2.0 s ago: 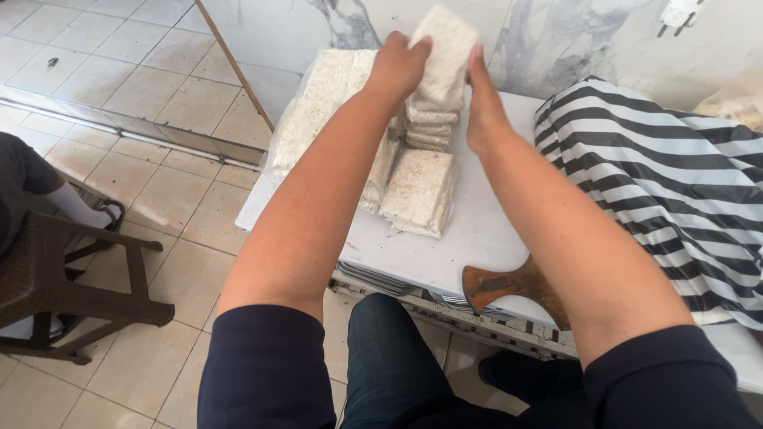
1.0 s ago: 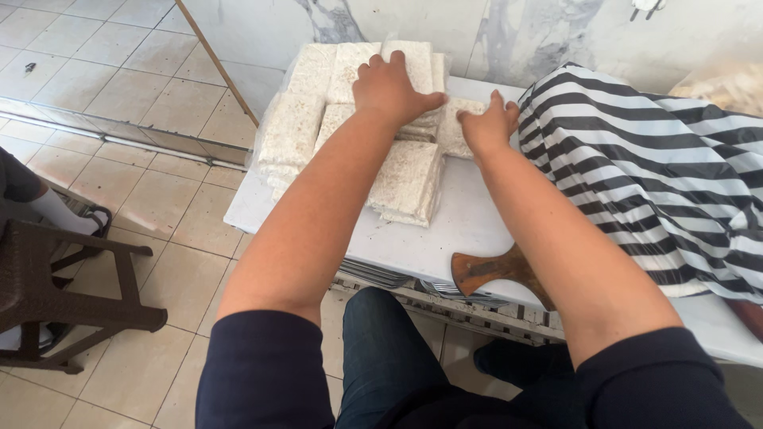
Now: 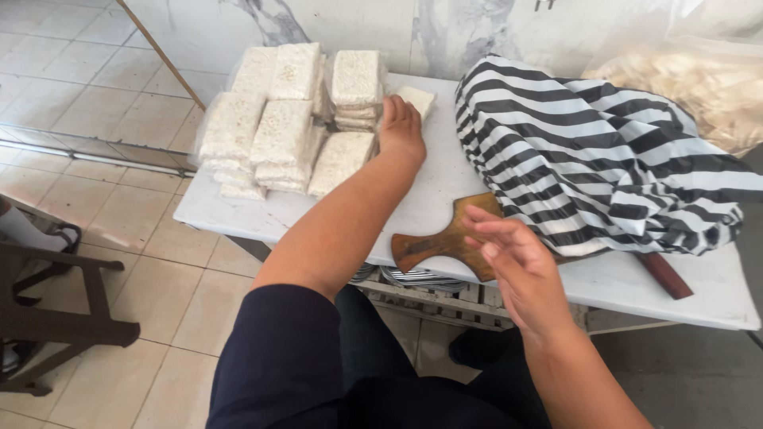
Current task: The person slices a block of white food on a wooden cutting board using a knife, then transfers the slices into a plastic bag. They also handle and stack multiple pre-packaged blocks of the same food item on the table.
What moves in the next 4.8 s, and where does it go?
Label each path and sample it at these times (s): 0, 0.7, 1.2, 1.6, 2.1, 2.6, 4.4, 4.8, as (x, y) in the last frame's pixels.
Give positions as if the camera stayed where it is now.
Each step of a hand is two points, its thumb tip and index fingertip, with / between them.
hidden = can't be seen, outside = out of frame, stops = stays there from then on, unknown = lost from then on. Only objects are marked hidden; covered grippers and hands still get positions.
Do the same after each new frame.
small wrapped white tempeh block: (409, 110) (392, 109) stops
black and white striped plastic bag: (590, 161) (579, 155) (540, 147) (528, 161) (538, 163) (563, 155) (467, 177) (467, 177)
wooden cutting board with handle: (477, 236) (477, 236) (477, 236) (477, 236) (464, 250) (502, 250) stops
left hand: (416, 133)/(408, 101) (559, 216)/(547, 146) (479, 181)/(479, 163) (457, 241)/(455, 223) (455, 246)/(462, 222) (541, 267)/(481, 208) (362, 231)/(332, 200) (347, 231)/(314, 204)
right hand: (486, 247)/(478, 230) (688, 307)/(697, 292) (665, 248)/(676, 243) (574, 262)/(564, 226) (531, 217)/(525, 187) (537, 202)/(531, 200) unknown

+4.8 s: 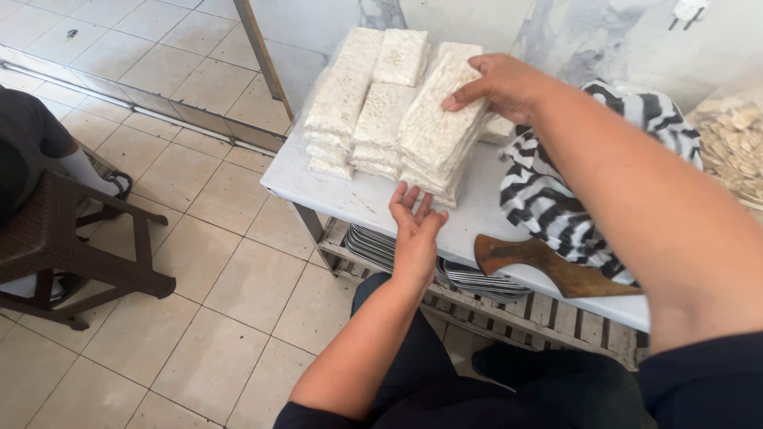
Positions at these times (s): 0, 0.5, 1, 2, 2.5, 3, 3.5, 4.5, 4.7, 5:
black and white striped plastic bag: (584, 185) (584, 185) (612, 181) (581, 167) (576, 164) (563, 157) (557, 141) (562, 118) (570, 122) (607, 156)
bunch of several wrapped tempeh blocks: hidden hidden hidden (599, 176) (602, 157) (598, 140) (598, 145) (587, 143) (603, 152) (645, 189)
small wrapped white tempeh block: hidden hidden hidden hidden hidden hidden hidden hidden (598, 108) (613, 137)
left hand: (440, 215)/(406, 183) (454, 213)/(418, 177) (602, 213)/(587, 198) (552, 172)/(578, 136) (553, 189)/(562, 177) (544, 191)/(538, 175) (571, 115)/(580, 99) (575, 119)/(596, 72) (574, 128)/(599, 85) (583, 160)/(607, 107)
right hand: (450, 105)/(448, 79) (449, 97)/(453, 66) (636, 154)/(634, 165) (592, 213)/(625, 146) (594, 191)/(625, 113) (588, 176)/(635, 102) (591, 184)/(617, 110) (597, 175)/(614, 111) (614, 185)/(623, 124) (660, 223)/(661, 158)

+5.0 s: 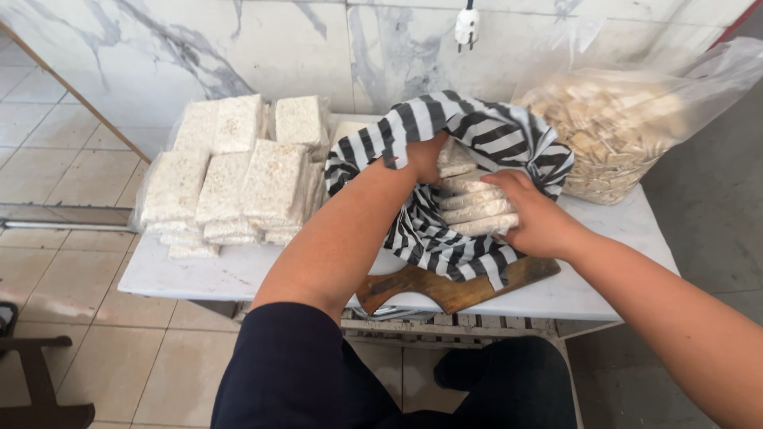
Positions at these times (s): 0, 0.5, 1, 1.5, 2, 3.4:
black and white striped plastic bag: (451, 179) (459, 171) (464, 179) (501, 219) (498, 231) (517, 255)
bunch of several wrapped tempeh blocks: (478, 206) (474, 206) (498, 204) (587, 224) (580, 238) (569, 251)
small wrapped white tempeh block: (455, 158) (462, 163) (468, 156) hidden hidden (343, 129)
left hand: (438, 185)/(443, 133) (452, 166)/(454, 137) (470, 146)/(461, 124) (482, 248)/(484, 218) (504, 287)/(513, 255) (353, 135)/(334, 140)
right hand: (500, 232)/(480, 177) (492, 241)/(475, 179) (504, 234)/(513, 179) (590, 237)/(613, 205) (582, 247)/(597, 221) (567, 265)/(609, 217)

